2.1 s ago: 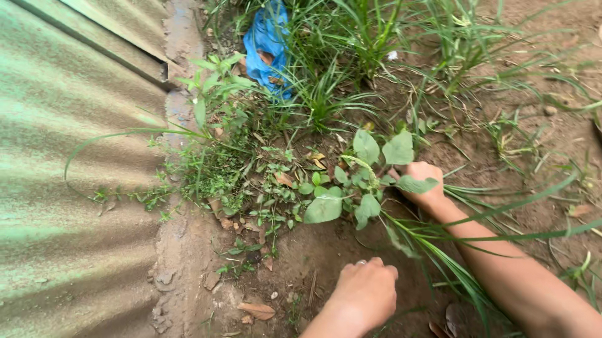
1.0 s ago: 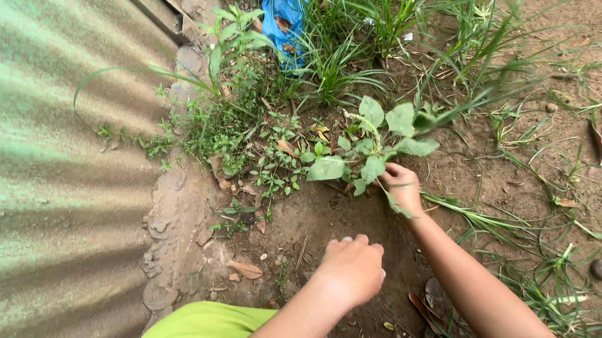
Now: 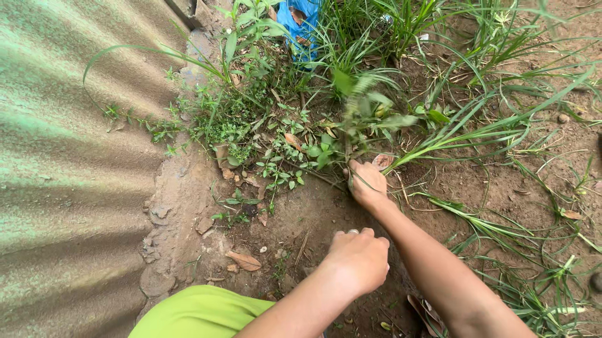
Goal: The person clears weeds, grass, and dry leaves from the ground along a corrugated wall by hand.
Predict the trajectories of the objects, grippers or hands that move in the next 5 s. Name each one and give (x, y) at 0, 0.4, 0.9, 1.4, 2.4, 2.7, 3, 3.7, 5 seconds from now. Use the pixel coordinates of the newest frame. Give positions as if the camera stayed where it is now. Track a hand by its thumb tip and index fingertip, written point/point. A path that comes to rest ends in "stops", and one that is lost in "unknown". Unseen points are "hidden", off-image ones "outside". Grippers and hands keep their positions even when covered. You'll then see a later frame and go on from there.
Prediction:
broad-leaved pale green weed: (367, 111) (400, 117) (346, 118) (434, 131) (358, 289) stops
small dark green weed: (234, 207) (234, 207) (234, 207) (234, 207) (234, 207) (231, 206) (266, 240) (278, 259) (278, 259)
left hand: (385, 267)/(376, 252) (395, 264)/(385, 258) (391, 256)/(387, 245) (447, 321)/(441, 305) (226, 292)/(221, 289) (247, 310)/(250, 306) (236, 323)/(239, 320) (237, 329)/(239, 325) outside
right hand: (355, 177)/(354, 170) (365, 169)/(360, 171) (355, 168)/(352, 177) (419, 170)/(410, 175) (248, 227)/(233, 225) (245, 222)/(243, 214) (257, 232)/(267, 225) (229, 227)/(234, 222) (203, 259)/(195, 255)

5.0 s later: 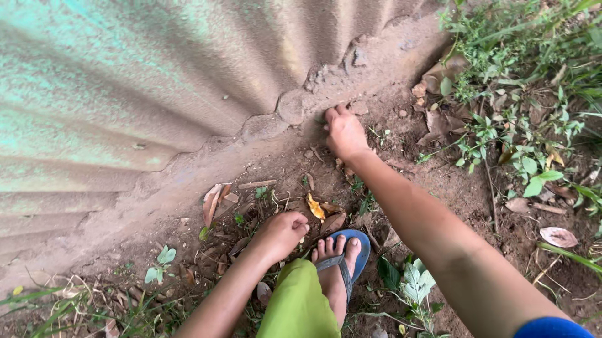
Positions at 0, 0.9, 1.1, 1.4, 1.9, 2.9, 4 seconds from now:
bunch of small leafy weed sprigs: (482, 141) (470, 145) (472, 141) (495, 294) (480, 257) stops
left hand: (308, 227)/(306, 223) (355, 222)/(352, 218) (357, 224)/(355, 218) (360, 219)/(357, 213) (383, 220)/(378, 212) (377, 217)/(373, 210) (385, 225)/(381, 219)
right hand: (330, 131)/(329, 120) (502, 119)/(508, 118) (512, 122)/(513, 131) (481, 277)/(474, 275) (485, 137)/(502, 132) (529, 178)/(531, 176) (573, 195)/(569, 192)

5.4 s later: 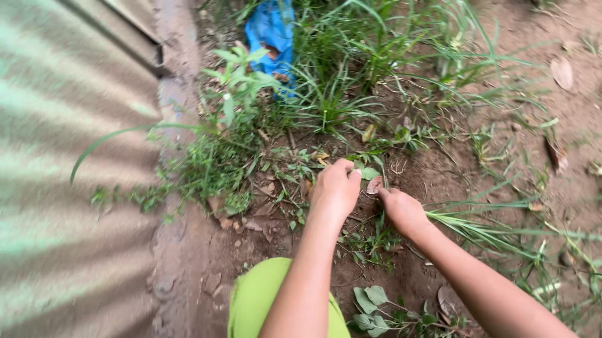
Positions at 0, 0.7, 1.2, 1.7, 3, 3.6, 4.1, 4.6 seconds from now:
left hand: (355, 172)/(348, 166) (347, 196)/(316, 176) (344, 198)/(326, 189) (346, 203)/(330, 193) (329, 188)/(323, 185) (330, 187)/(326, 185) (329, 188)/(323, 184) (344, 203)/(320, 179)
right hand: (390, 203)/(381, 194) (374, 195)/(380, 203) (374, 203)/(373, 203) (377, 250)/(376, 255) (368, 143)/(362, 148) (422, 146)/(419, 142) (411, 136)/(409, 133) (401, 185)/(387, 180)

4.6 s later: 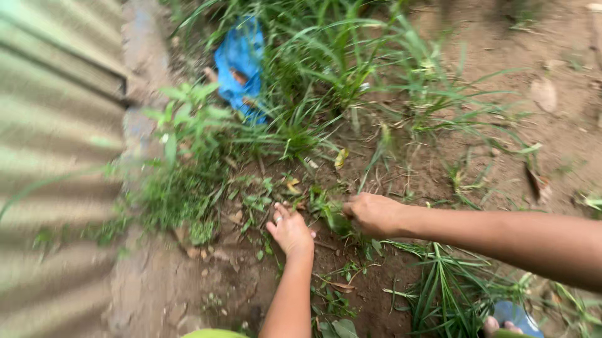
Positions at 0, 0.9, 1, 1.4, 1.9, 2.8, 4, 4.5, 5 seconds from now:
left hand: (312, 235)/(288, 209) (342, 261)/(338, 245) (365, 295)/(355, 277) (342, 239)/(340, 245) (261, 195)/(263, 201) (278, 196)/(282, 194) (240, 179)/(240, 182) (226, 164)/(236, 170) (289, 205)/(295, 218)
right hand: (361, 221)/(347, 215) (335, 242)/(333, 245) (364, 282)/(360, 289) (336, 166)/(337, 164) (324, 145)/(333, 147) (330, 152)/(338, 153) (347, 170)/(341, 153) (350, 169)/(339, 146) (348, 177)/(340, 155)

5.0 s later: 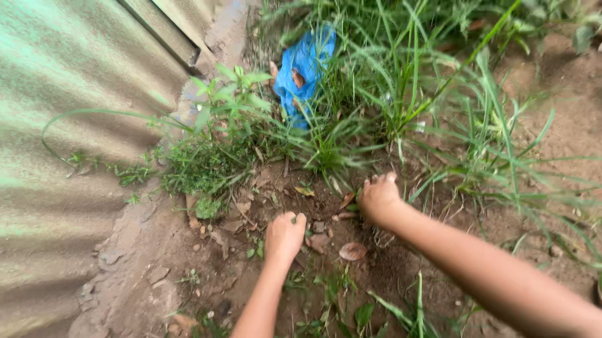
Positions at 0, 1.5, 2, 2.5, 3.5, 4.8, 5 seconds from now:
bushy clump of tiny-leaved weeds: (199, 174) (210, 195) (196, 185) (182, 191) (279, 311) stops
grass plant with one long arching blade: (186, 128) (186, 128) (186, 128) (186, 128) (186, 128) (239, 197) (239, 193)
left hand: (295, 211)/(296, 226) (259, 267)/(253, 274) (232, 170)/(229, 169) (220, 189)/(213, 182) (229, 195)/(226, 199) (231, 153)/(233, 161) (201, 165)/(197, 167)
right hand: (366, 206)/(366, 181) (371, 197)/(368, 173) (369, 199)/(368, 173) (367, 199)/(366, 171) (372, 195)/(367, 171) (364, 201)/(366, 172) (366, 201)/(366, 171)

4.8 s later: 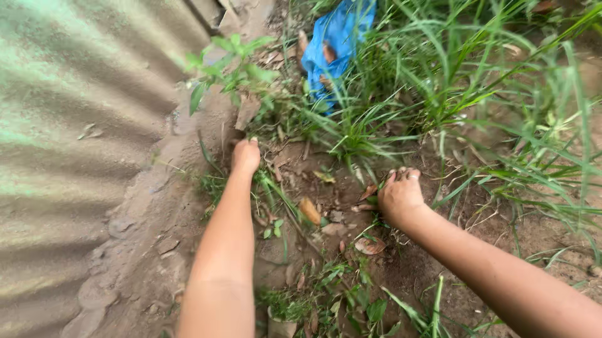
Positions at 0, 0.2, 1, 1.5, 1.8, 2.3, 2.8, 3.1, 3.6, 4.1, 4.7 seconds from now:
tall weed with narrow pointed leaves: (229, 68) (229, 68) (229, 68) (239, 74) (253, 109) (281, 145) (281, 145) (281, 145) (281, 145) (335, 134) (337, 258)
grass plant with one long arching blade: (263, 183) (264, 180) (265, 162) (265, 162) (279, 213) outside hidden hidden hidden hidden hidden
left hand: (254, 135)/(255, 143) (223, 144)/(218, 146) (256, 115)/(254, 117) (225, 112)/(236, 115) (272, 150)/(279, 156) outside (171, 230)/(167, 208) (146, 153)/(151, 150) (122, 133)/(145, 137) (36, 157)/(122, 157) (28, 149)/(111, 146)
right hand: (391, 199)/(397, 169) (393, 199)/(396, 168) (394, 197)/(395, 167) (390, 194)/(395, 168) (392, 191)/(391, 169) (399, 193)/(407, 190) (324, 223)/(324, 215) (233, 207)/(232, 193) (225, 201)/(226, 200) (273, 127)/(286, 116) (267, 217)/(277, 222)

